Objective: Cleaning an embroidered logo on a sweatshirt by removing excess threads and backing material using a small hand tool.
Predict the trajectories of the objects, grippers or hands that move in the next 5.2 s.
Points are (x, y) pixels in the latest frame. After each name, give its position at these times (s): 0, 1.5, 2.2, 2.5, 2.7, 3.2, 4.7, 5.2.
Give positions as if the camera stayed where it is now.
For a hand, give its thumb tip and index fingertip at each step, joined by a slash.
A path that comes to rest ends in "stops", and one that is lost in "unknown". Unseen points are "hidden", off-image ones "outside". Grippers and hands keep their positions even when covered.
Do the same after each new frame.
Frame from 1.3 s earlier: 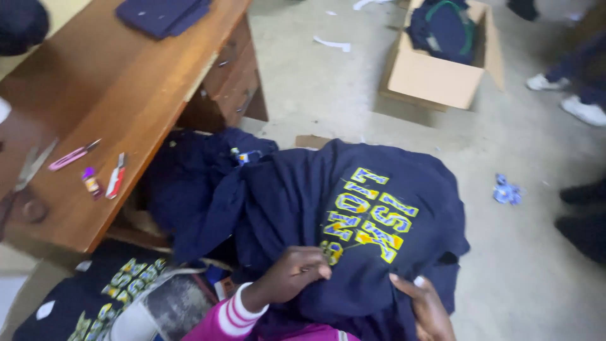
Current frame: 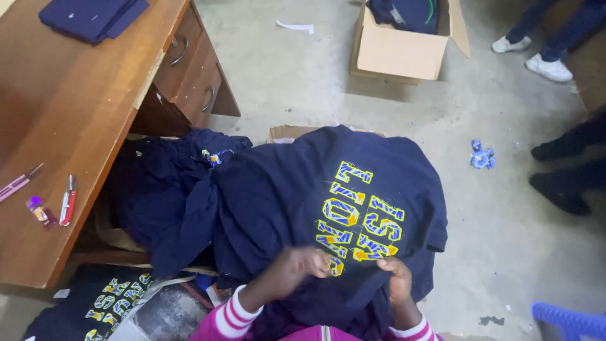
left hand: (323, 268)/(325, 277) (341, 238)/(347, 227) (346, 237)/(350, 228) (347, 238)/(352, 228) (348, 239)/(354, 230) (342, 234)/(350, 229) (349, 232)/(353, 221) (348, 235)/(352, 221)
right hand: (379, 262)/(365, 242) (380, 266)/(374, 255) (381, 266)/(374, 251) (382, 271)/(379, 265) (382, 272)/(380, 264) (384, 268)/(378, 251) (384, 272)/(377, 255) (384, 276)/(372, 253)

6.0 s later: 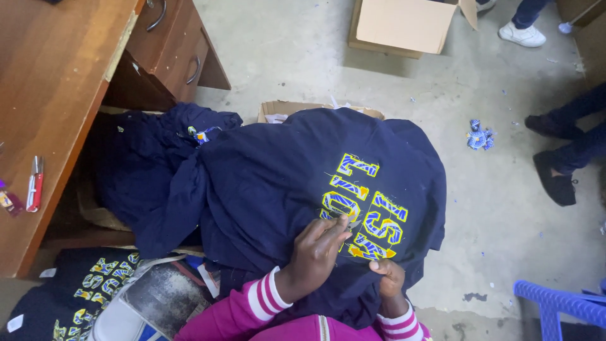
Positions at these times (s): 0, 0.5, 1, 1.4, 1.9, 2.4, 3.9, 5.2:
small metal thread snips: (347, 225) (350, 224) (348, 225) (345, 231) (345, 227) (347, 225) (357, 229) (367, 261)
left hand: (346, 232)/(346, 214) (348, 230)/(353, 217) (345, 229)/(350, 217) (341, 235)/(348, 222) (342, 231)/(350, 219) (344, 231)/(349, 218) (351, 233)/(359, 225) (367, 267)/(374, 250)
right hand: (373, 263)/(363, 242) (372, 262)/(363, 241) (373, 262)/(362, 239) (370, 260)/(369, 246) (366, 261)/(366, 257) (362, 261)/(364, 258) (363, 253)/(369, 234) (393, 234)/(404, 205)

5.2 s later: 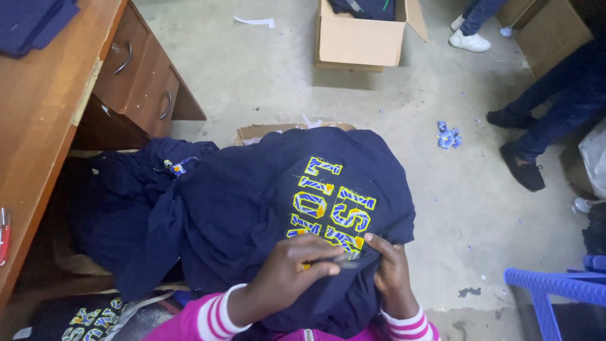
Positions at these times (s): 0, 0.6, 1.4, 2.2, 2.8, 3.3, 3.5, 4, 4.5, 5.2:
small metal thread snips: (338, 263) (345, 233) (350, 235) (353, 238) (351, 233) (350, 237) (350, 238) (350, 240) (348, 243) (345, 244)
left hand: (339, 269)/(344, 253) (339, 239)/(347, 231) (343, 236)/(350, 227) (345, 236)/(355, 233) (347, 238)/(353, 228) (345, 246)/(351, 230) (346, 248)/(352, 233) (346, 245)/(354, 240) (346, 251)/(346, 237) (344, 250)/(343, 234)
right hand: (364, 236)/(372, 208) (372, 229)/(373, 210) (371, 236)/(383, 213) (369, 239)/(378, 214) (368, 239)/(378, 216) (374, 239)/(388, 213) (373, 240)/(389, 213) (373, 242)/(390, 215) (369, 244)/(384, 220) (369, 246)/(381, 221)

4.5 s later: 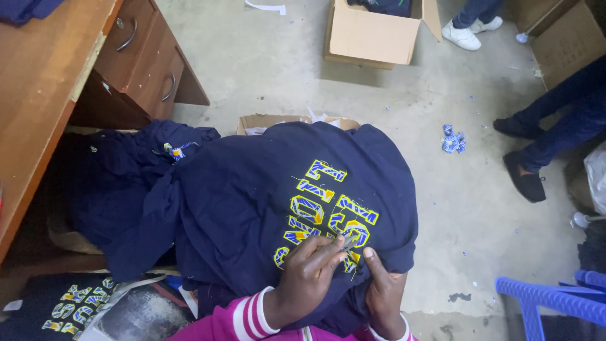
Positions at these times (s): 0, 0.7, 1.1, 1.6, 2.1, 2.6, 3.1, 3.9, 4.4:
small metal thread snips: (345, 244) (342, 245) (343, 245) (339, 240) (340, 237) (331, 229) (336, 238) (331, 232) (336, 232)
left hand: (342, 252)/(344, 238) (340, 251)/(341, 235) (338, 253)/(348, 241) (337, 247)/(338, 234) (337, 245)/(339, 229) (327, 237)/(330, 220) (330, 245)/(334, 232) (328, 244)/(329, 227) (333, 242)/(336, 228)
right hand: (367, 247)/(383, 223) (366, 249)/(381, 224) (365, 252)/(379, 225) (362, 259)/(368, 232) (362, 265)/(369, 232) (360, 265)/(365, 237) (361, 267)/(367, 236) stops

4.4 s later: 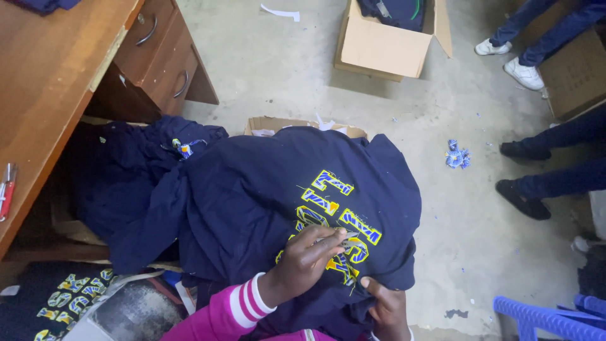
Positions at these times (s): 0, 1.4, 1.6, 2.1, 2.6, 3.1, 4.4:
small metal thread snips: (345, 236) (347, 250) (354, 249) (361, 247) (362, 261) (361, 266) (349, 224)
left hand: (340, 246)/(345, 232) (343, 258)/(350, 242) (348, 258)/(358, 243) (350, 251)/(363, 243) (356, 266)/(365, 250) (357, 276)/(363, 258) (340, 231)/(348, 219)
right hand: (362, 277)/(371, 244) (380, 263)/(383, 237) (379, 260)/(385, 234) (374, 264)/(388, 235) (386, 259)/(396, 232) (385, 258)/(396, 229) (366, 281)/(374, 245)

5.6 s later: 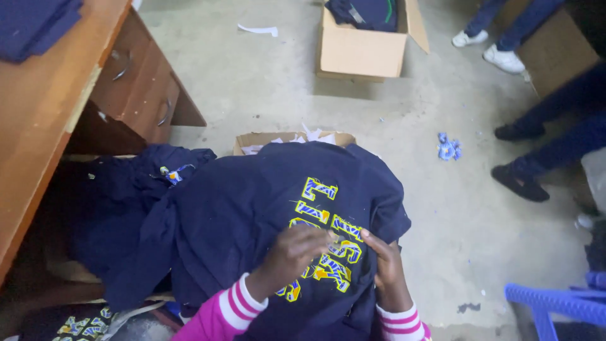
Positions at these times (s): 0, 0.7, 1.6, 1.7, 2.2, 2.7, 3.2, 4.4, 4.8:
small metal thread snips: (332, 241) (338, 245) (332, 250) (331, 250) (330, 242) (340, 250) (336, 248) (324, 245) (329, 241)
right hand: (363, 230)/(362, 213) (360, 246)/(369, 212) (362, 250)/(374, 216) (362, 250)/(372, 216) (359, 253)/(375, 215) (358, 258)/(370, 231) (359, 256)/(377, 223) (361, 251)/(344, 238) (363, 253)/(345, 246)

